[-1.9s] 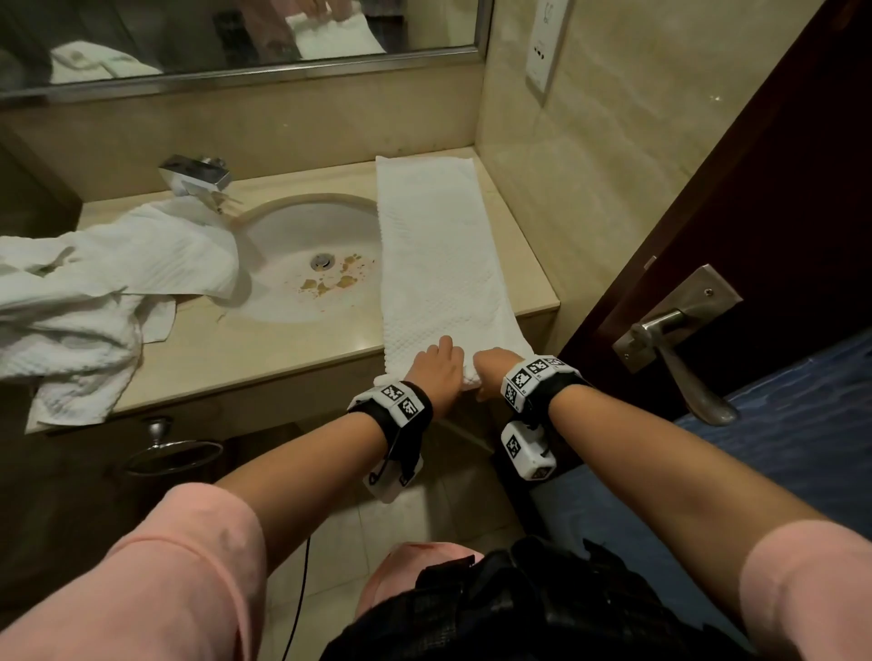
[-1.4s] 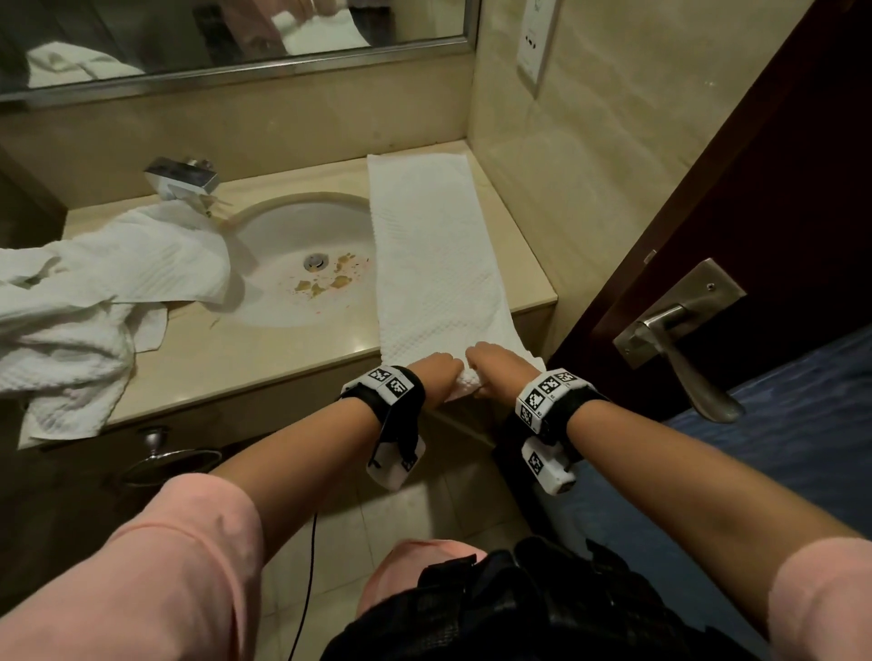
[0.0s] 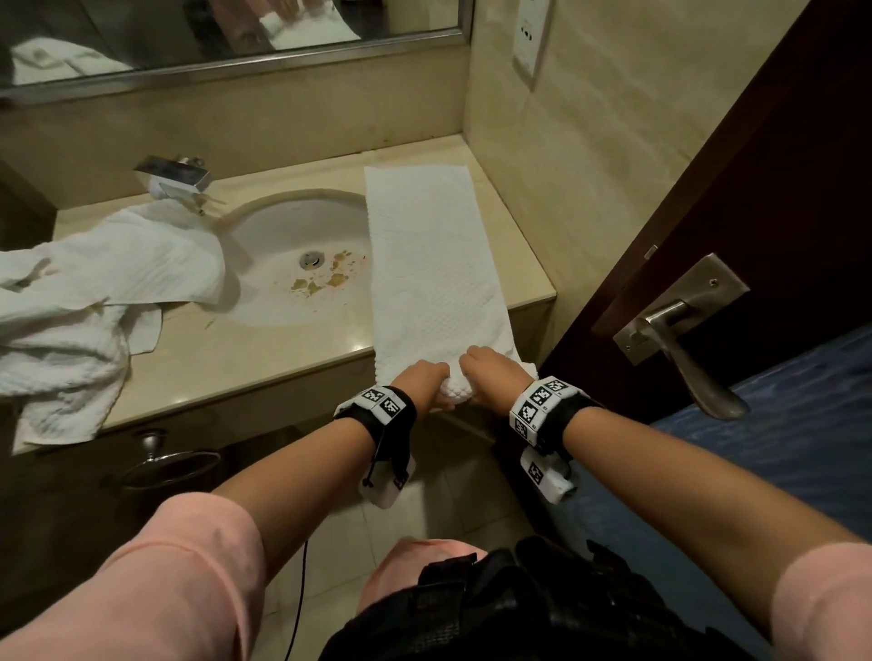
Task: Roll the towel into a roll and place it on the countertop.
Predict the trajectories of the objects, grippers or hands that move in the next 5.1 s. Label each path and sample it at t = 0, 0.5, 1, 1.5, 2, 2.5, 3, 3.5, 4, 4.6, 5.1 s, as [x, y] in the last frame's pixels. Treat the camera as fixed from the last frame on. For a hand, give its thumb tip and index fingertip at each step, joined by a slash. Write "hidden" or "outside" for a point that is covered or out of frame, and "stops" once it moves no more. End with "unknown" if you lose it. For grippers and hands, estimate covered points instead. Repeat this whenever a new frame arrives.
white waffle-textured towel: [436, 279] [433, 282] [431, 280] [429, 277] [426, 273] [430, 266] [429, 262] [431, 262] [432, 262] [428, 264] [427, 269]
left hand: [452, 400]/[443, 375] [452, 393]/[446, 370] [451, 403]/[442, 366] [437, 395]/[435, 369] [433, 385]/[433, 349] [439, 373]/[434, 349] [444, 365]/[438, 336] [446, 361]/[438, 330] [442, 353]/[436, 337] [432, 360]/[429, 324] [430, 352]/[428, 323]
right hand: [468, 395]/[465, 368] [463, 392]/[474, 379] [472, 400]/[470, 378] [465, 378]/[455, 353] [468, 381]/[462, 368] [451, 364]/[451, 347] [452, 377]/[461, 353] [464, 363]/[469, 348] [461, 374]/[468, 334] [460, 355]/[463, 327] [455, 354]/[457, 319]

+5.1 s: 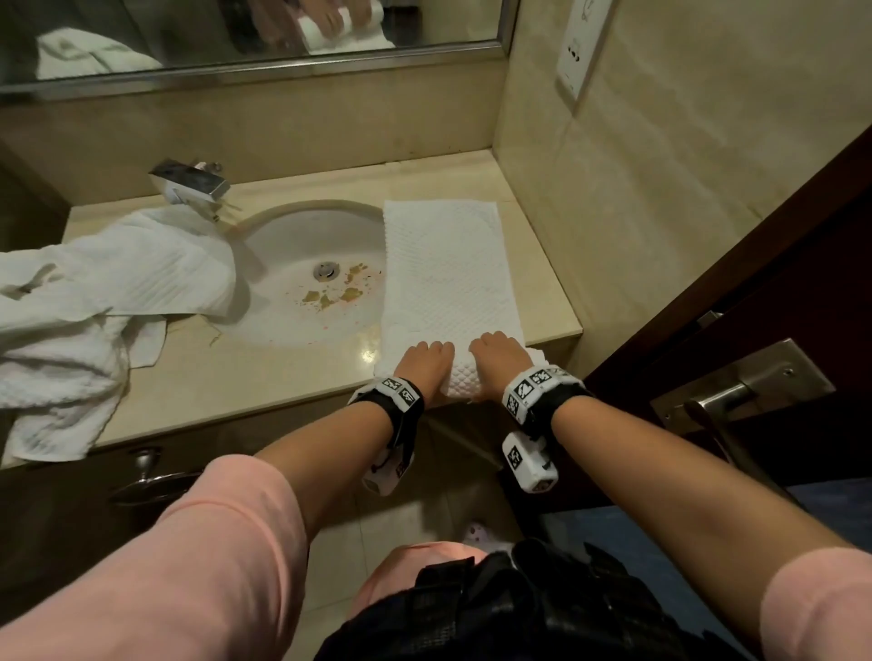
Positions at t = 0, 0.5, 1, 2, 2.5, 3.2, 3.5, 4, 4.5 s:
left hand: [444, 389]/[443, 358] [428, 392]/[440, 366] [433, 369]/[437, 351] [434, 372]/[437, 338] [422, 354]/[433, 347] [430, 352]/[433, 336] [424, 348]/[434, 326] [428, 355]/[438, 348] [436, 358]/[431, 344]
right hand: [470, 394]/[475, 355] [481, 370]/[475, 356] [480, 373]/[475, 350] [486, 343]/[479, 340] [478, 331]/[473, 329] [476, 340]/[470, 336] [481, 346]/[481, 337] [496, 364]/[491, 350] [480, 339]/[469, 308]

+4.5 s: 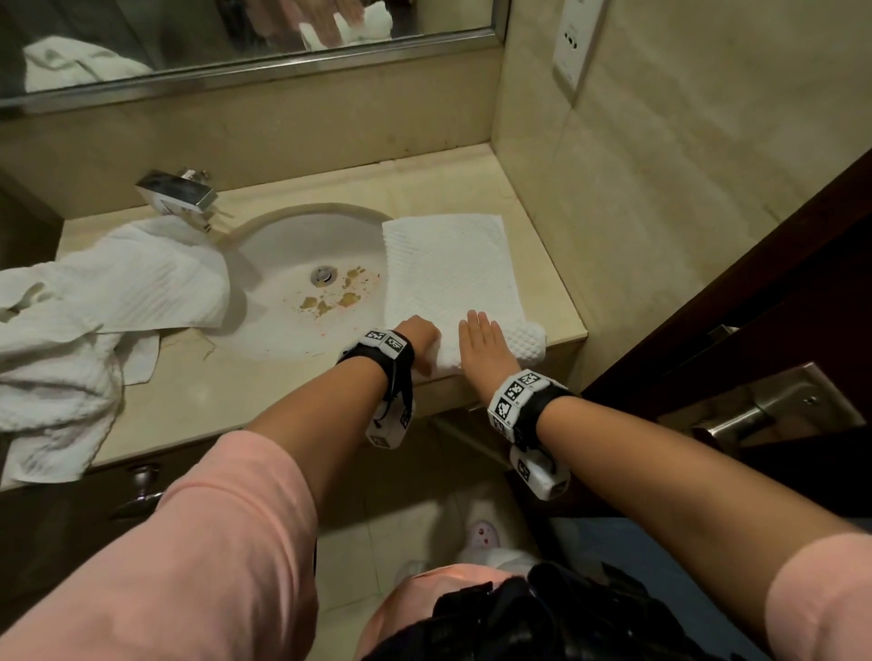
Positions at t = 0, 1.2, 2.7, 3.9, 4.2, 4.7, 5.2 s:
left hand: [432, 369]/[428, 354] [435, 347]/[437, 331] [448, 343]/[442, 323] [442, 344]/[438, 316] [425, 337]/[435, 308] [424, 319]/[435, 312] [433, 322]/[437, 302]
right hand: [478, 348]/[466, 315] [473, 352]/[457, 322] [481, 337]/[477, 321] [484, 327]/[465, 294] [484, 336]/[465, 302] [484, 334]/[472, 306] [490, 337]/[475, 306]

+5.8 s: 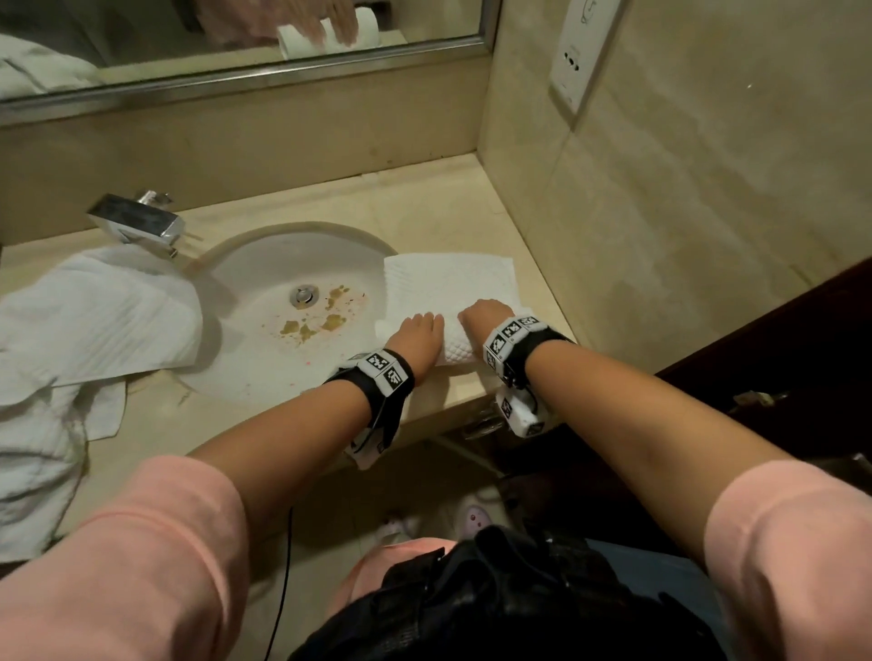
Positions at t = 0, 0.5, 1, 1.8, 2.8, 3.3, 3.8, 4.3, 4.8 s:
white waffle-textured towel: [452, 308] [462, 332] [464, 327] [464, 320] [466, 317] [467, 315] [468, 309] [467, 301] [462, 295]
left hand: [422, 346]/[436, 311] [426, 390]/[441, 338] [436, 364]/[440, 345] [438, 340]/[454, 309] [444, 341]/[443, 311] [439, 321]/[453, 289] [440, 317]/[446, 300] [446, 314]/[445, 296] [439, 301]/[447, 270]
right hand: [478, 336]/[476, 331] [486, 372]/[488, 349] [487, 382]/[482, 359] [479, 352]/[479, 336] [501, 338]/[485, 296] [491, 326]/[488, 312] [499, 337]/[486, 281] [494, 317]/[485, 282] [490, 315]/[490, 295]

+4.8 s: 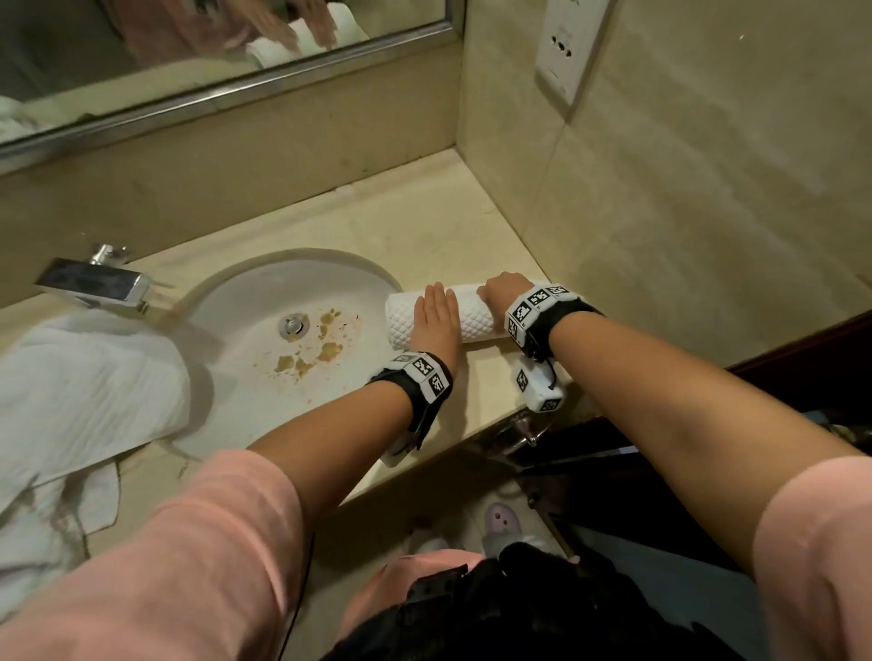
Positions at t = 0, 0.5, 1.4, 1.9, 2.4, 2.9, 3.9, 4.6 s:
white waffle-textured towel: [466, 315] [472, 312] [464, 301] [456, 298] [468, 295] [466, 293] [82, 315] outside
left hand: [442, 326]/[446, 289] [437, 316]/[443, 297] [442, 322]/[448, 285] [414, 281]/[404, 296] [413, 281]/[409, 293] [409, 282]/[414, 292] outside outside
right hand: [498, 332]/[495, 310] [486, 338]/[485, 281] [499, 307]/[487, 278] [502, 302]/[484, 276] [507, 284]/[556, 276] [527, 264]/[522, 282] [145, 251]/[162, 271] outside

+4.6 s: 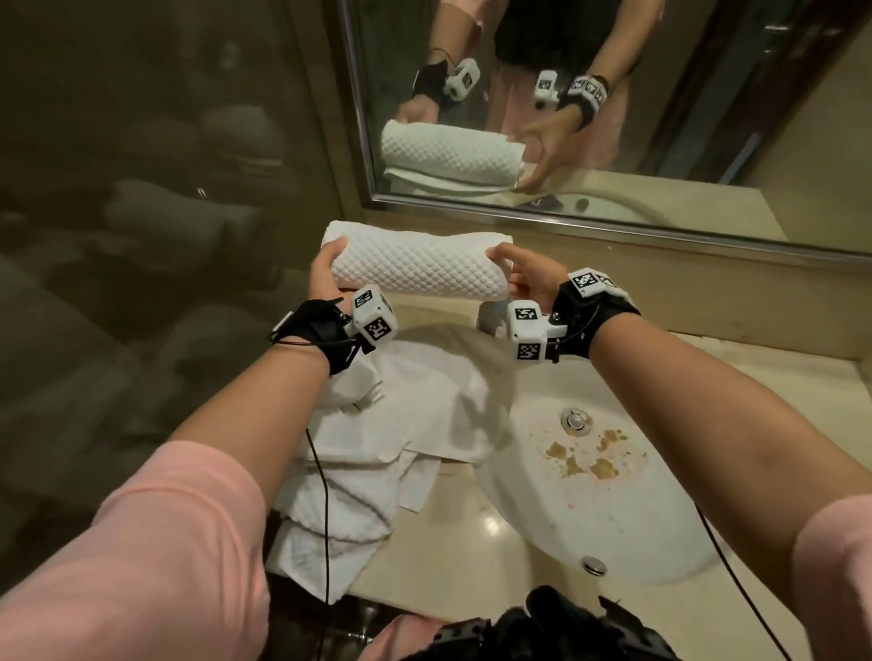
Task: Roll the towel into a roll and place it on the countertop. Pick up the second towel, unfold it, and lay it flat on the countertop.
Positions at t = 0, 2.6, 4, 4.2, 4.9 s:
white waffle-textured towel: [418, 263] [393, 296] [402, 310] [402, 310] hidden
white ribbed towel: [402, 402] [402, 402] [352, 437] [373, 470] outside
left hand: [354, 241]/[374, 248] [348, 296]/[350, 298] [348, 384]/[368, 369] [370, 399]/[387, 385] [510, 499]/[519, 514]
right hand: [485, 256]/[492, 271] [447, 292]/[446, 300] [369, 385]/[364, 345] [381, 385]/[389, 363] [514, 463]/[561, 436]

